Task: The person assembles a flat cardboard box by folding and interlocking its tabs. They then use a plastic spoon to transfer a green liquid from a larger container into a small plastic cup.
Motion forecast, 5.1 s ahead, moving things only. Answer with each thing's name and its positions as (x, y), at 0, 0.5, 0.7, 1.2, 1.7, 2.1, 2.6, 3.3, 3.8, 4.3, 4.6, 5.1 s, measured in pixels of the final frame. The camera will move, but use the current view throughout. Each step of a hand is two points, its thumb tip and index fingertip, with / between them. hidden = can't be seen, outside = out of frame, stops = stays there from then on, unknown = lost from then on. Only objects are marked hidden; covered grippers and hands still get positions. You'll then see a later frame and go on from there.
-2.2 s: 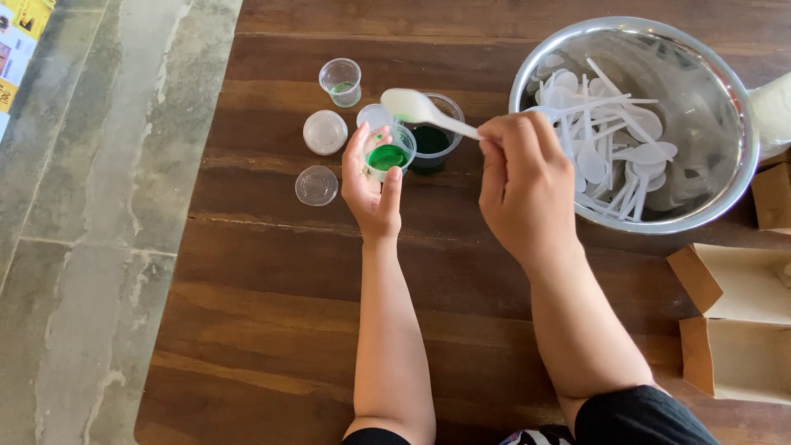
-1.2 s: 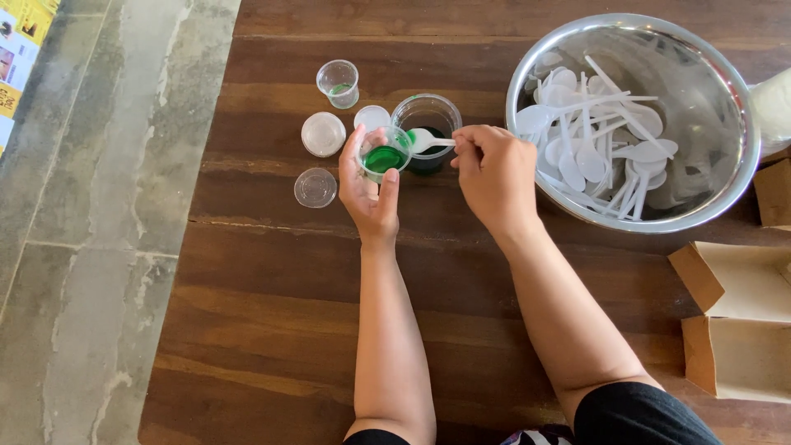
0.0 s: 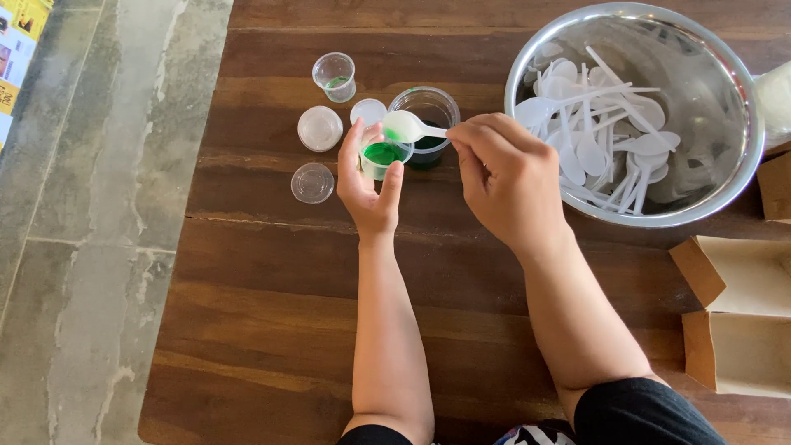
white plastic spoon: (430, 131) (420, 136) (418, 137) (413, 143) (409, 157) (435, 118) (440, 129) (441, 127) (460, 106) (427, 131) (416, 132) (416, 137)
left hand: (396, 161)/(357, 122) (398, 160)/(358, 124) (396, 161)/(358, 124) (373, 169)/(364, 122) (363, 173)/(367, 122) (363, 171)/(349, 120) (378, 162)/(339, 121) (380, 162)/(343, 121) (382, 165)/(342, 118) (384, 165)/(347, 119) (384, 165)/(349, 119) (387, 167)/(355, 121)
right hand: (463, 132)/(449, 137) (459, 144)/(440, 156) (457, 146)/(438, 156) (458, 147)/(433, 158) (454, 155)/(428, 169) (482, 131)/(462, 138) (460, 128)/(452, 133) (477, 128)/(463, 127) (511, 108)/(494, 104) (464, 129)/(454, 129) (459, 132)/(437, 137) (470, 140)/(436, 154)

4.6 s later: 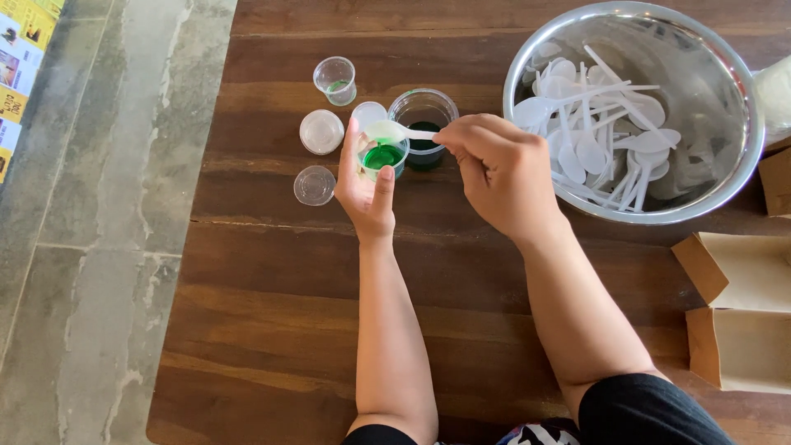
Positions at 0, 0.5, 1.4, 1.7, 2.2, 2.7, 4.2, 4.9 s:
white plastic spoon: (415, 133) (415, 138) (444, 128) (433, 140) (440, 129) (452, 112) (417, 136) (449, 121)
right hand: (458, 133)/(436, 138) (468, 141)/(435, 155) (463, 129)/(453, 135) (448, 138)/(440, 141) (472, 129)/(460, 127) (499, 111)/(486, 107) (469, 130)/(440, 148) (477, 122)/(461, 123)

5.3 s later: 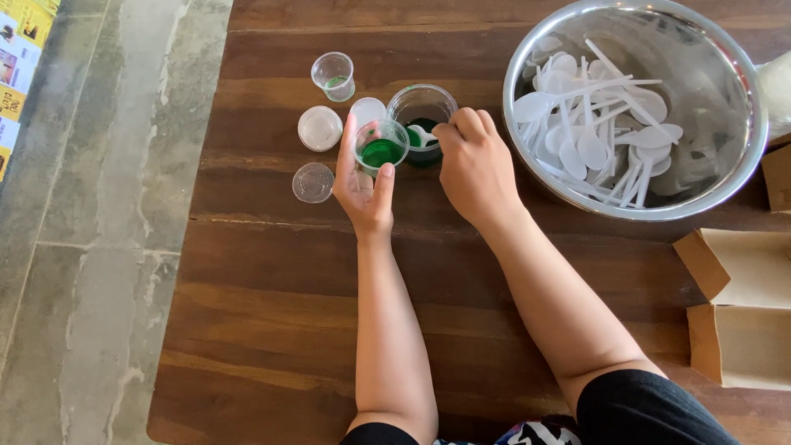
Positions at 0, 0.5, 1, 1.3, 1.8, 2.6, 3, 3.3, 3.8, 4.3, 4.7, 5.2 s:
white plastic spoon: (430, 136) (440, 120) (442, 109) (432, 119) (422, 125) (418, 133) (417, 134) (441, 91) (422, 119) stops
small clear plastic cup of green liquid: (382, 147) (380, 147) (381, 148) (381, 149) (382, 149) (384, 151) (381, 152) (379, 151) (378, 149) (384, 157) (443, 214) (665, 369)
left hand: (388, 160)/(347, 117) (384, 161)/(346, 119) (384, 162)/(347, 119) (383, 164)/(347, 119) (384, 165)/(349, 121) (384, 166)/(352, 119) (378, 167)/(349, 119) (376, 166)/(346, 117) (377, 166)/(343, 117) (381, 177)/(346, 125) (447, 255)/(413, 173) (659, 406)/(653, 317)
right hand: (449, 133)/(439, 136) (480, 118)/(464, 118) (494, 107)/(476, 106) (478, 115)/(463, 116) (466, 121)/(446, 126) (482, 132)/(441, 145) (482, 126)/(446, 149) (480, 110)/(466, 108) (454, 145)/(459, 140) (419, 176)/(434, 123) (446, 239)/(457, 170) (641, 385)/(682, 324)

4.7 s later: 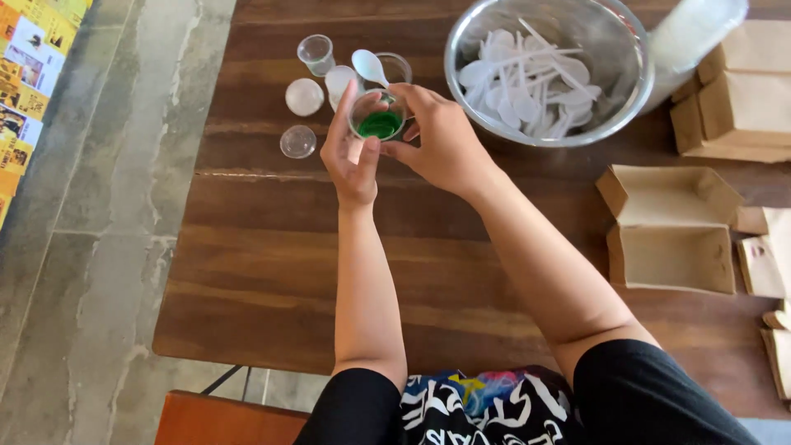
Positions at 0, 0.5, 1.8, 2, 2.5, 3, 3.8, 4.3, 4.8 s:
small clear plastic cup of green liquid: (377, 119) (527, 216) (499, 257) (497, 256) (497, 256) (497, 256) (502, 257) (491, 252) (489, 251)
clear round plastic lid: (298, 142) (298, 142) (298, 142) (298, 142) (298, 141) (345, 168) (508, 258) (496, 253) (494, 251)
left hand: (374, 139)/(353, 85) (525, 244)/(516, 177) (400, 218)/(378, 185) (328, 168)/(296, 148) (314, 143)/(272, 125) (361, 179)/(321, 145) (504, 276)/(502, 236) (477, 258)/(476, 233) (476, 249)/(480, 237)
right hand: (386, 148)/(390, 91) (523, 243)/(541, 186) (509, 287)/(517, 228) (508, 287)/(514, 228) (507, 289)/(511, 228) (530, 284)/(525, 222) (528, 259)/(533, 243) (518, 254)/(522, 244) (515, 251)/(512, 242)

